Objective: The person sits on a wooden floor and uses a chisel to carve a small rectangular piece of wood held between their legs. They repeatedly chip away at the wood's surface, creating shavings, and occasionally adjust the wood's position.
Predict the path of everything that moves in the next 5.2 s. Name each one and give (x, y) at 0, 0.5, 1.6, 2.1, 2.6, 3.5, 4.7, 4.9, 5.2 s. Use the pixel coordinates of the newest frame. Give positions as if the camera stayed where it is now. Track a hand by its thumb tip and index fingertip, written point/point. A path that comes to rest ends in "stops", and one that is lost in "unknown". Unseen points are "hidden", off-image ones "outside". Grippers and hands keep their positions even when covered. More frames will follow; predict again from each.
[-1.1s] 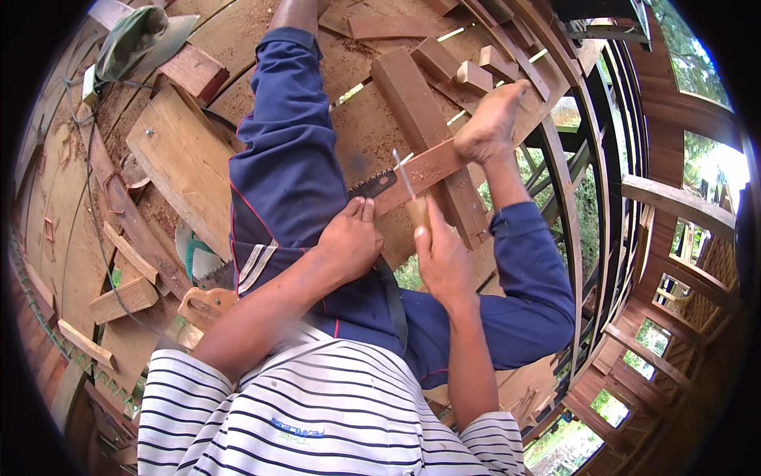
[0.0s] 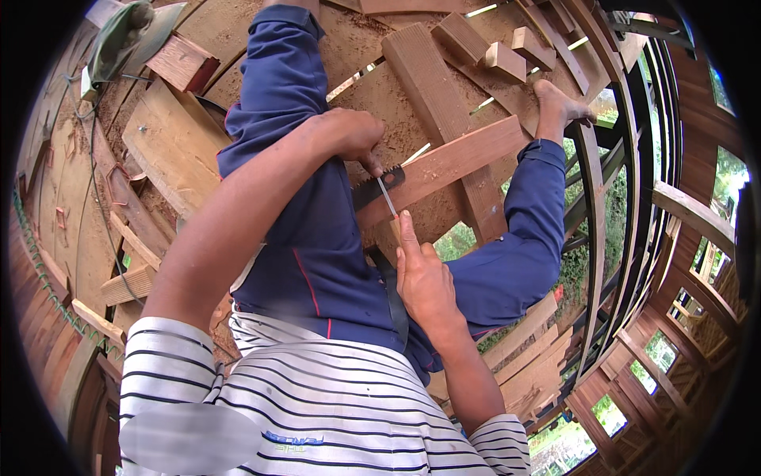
metal file with wooden handle: (395, 217) (419, 175) (397, 219) (423, 167) (398, 215) (404, 161) (395, 220) (396, 222) (381, 181)
left hand: (376, 179)/(359, 153) (385, 91)/(373, 83) (379, 187)/(358, 153) (381, 86)/(378, 68) (354, 44)/(360, 40) (387, 91)/(373, 84) (378, 182)/(365, 147) (377, 185)/(360, 154) (367, 142)/(365, 109)
right hand: (398, 253)/(407, 211) (423, 214)/(431, 175) (407, 257)/(410, 216) (424, 209)/(429, 170) (408, 251)/(410, 215) (408, 201)/(413, 161) (402, 257)/(407, 216) (400, 256)/(406, 216) (392, 214)/(397, 179)

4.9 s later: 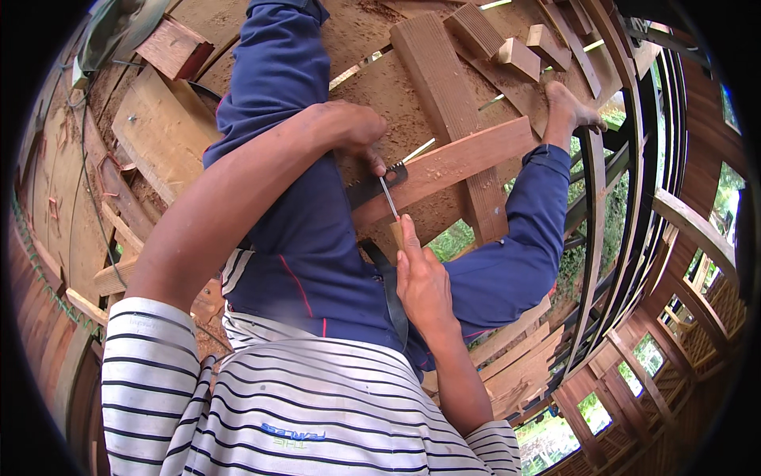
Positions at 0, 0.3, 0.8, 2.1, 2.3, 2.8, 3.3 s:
metal file with wooden handle: (396, 218) (382, 174) (423, 240) (391, 180) (388, 158) (408, 204) (407, 206)
left hand: (378, 178)/(361, 144) (370, 132)/(369, 97) outside (359, 150)/(363, 115) (385, 55)/(388, 32) (399, 127)/(393, 89) (378, 169)/(379, 127)
right hand: (398, 254)/(407, 213) (392, 211)/(400, 175) (414, 271)/(433, 237) (411, 226)/(395, 178) (397, 209)/(394, 161) (418, 243)/(414, 206) (417, 250)/(409, 208)

